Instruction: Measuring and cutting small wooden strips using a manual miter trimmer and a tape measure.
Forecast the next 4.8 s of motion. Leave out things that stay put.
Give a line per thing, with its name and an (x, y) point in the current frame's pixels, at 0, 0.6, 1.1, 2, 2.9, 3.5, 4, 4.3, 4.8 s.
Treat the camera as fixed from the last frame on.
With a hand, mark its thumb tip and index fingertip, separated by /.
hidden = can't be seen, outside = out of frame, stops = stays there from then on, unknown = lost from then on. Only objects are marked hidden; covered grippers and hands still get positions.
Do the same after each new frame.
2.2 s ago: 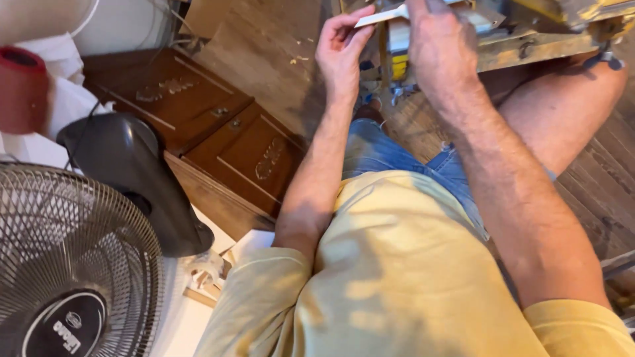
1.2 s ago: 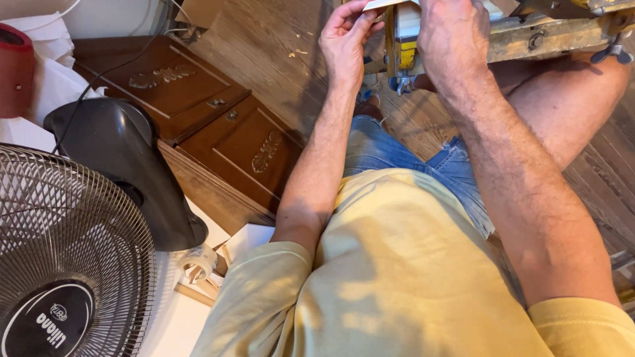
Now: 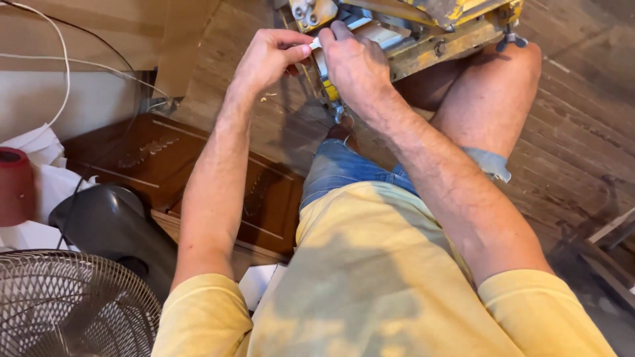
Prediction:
short gold and white wooden strip: (316, 44) (315, 42) (314, 49) (270, 64) (542, 120) outside outside outside outside
short gold and white wooden strip: (314, 46) (313, 44) (312, 50) (256, 67) (532, 121) outside outside outside outside
small pale pencil stub: hidden hidden hidden (365, 159) (561, 153) outside outside outside outside
left hand: (309, 49)/(318, 44) (309, 47)/(317, 42) (309, 51)/(316, 43) (253, 95)/(267, 84) (510, 148)/(513, 132) outside outside outside outside
right hand: (331, 53)/(333, 45) (328, 49)/(332, 45) (328, 51)/(332, 50) (373, 165)/(371, 167) (540, 144)/(542, 170) outside outside outside outside

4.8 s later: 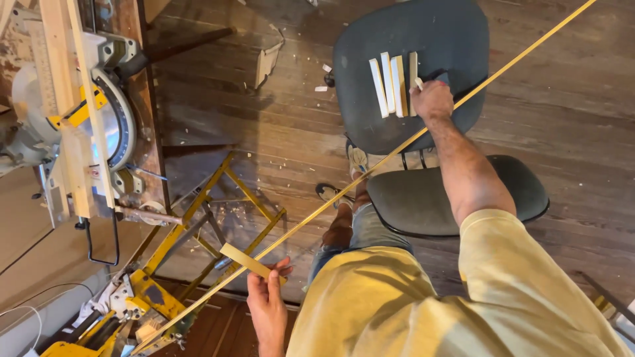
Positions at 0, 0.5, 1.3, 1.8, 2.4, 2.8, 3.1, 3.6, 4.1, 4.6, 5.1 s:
short gold and white wooden strip: (252, 264) (258, 263) (256, 277) (217, 356) outside outside outside outside (160, 338) (163, 328) (160, 328)
long gold wooden strip: (372, 169) (372, 169) (372, 169) (372, 169) (372, 169) (210, 243) (203, 245) (234, 241) (246, 223) stops
small pale pencil stub: (419, 83) (403, 96) (384, 97) (372, 97) (273, 163) (194, 317) (178, 322) (181, 314) (179, 296) (178, 299) (172, 305)
left hand: (272, 273)/(274, 281) (278, 271)/(277, 284) (276, 282)/(274, 298) (246, 327)/(246, 316) outside outside outside outside (151, 344)/(156, 338) (156, 334)/(159, 327) (153, 333)/(157, 327)
right hand: (412, 87)/(421, 97) (413, 104)/(410, 77) (393, 100)/(389, 77) (376, 105)/(372, 88) (266, 179)/(286, 176) (192, 325)/(208, 312) (176, 330)/(191, 317) (175, 323)/(189, 309) (169, 304)/(187, 289) (170, 307)/(187, 292) (163, 315)/(183, 297)

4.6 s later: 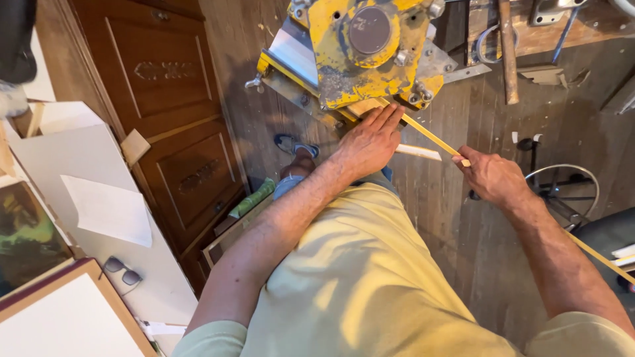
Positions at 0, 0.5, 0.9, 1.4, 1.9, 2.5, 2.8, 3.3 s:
short gold and white wooden strip: (413, 151) (412, 147) (412, 146) (415, 143) (415, 141) (414, 141) (415, 139) (420, 215)
long gold wooden strip: (449, 150) (448, 149) (448, 146) (447, 144) (450, 144) (450, 144) (450, 141) (464, 190)
small pale pencil stub: (464, 162) (460, 159) (459, 158) (458, 156) (459, 156) (459, 157) (459, 155) (484, 197)
left hand: (394, 141)/(392, 135) (393, 135)/(389, 131) (392, 135)/(393, 126) (393, 131)/(393, 122) (393, 132)/(392, 122) (393, 132)/(392, 123) (393, 132)/(393, 123) (407, 194)/(415, 183)
right hand: (455, 156)/(466, 165) (447, 153)/(463, 163) (445, 151)/(458, 158) (448, 154)/(457, 162) (451, 153)/(459, 162) (452, 156)/(458, 162) (451, 154)/(459, 161) (470, 193)/(475, 210)

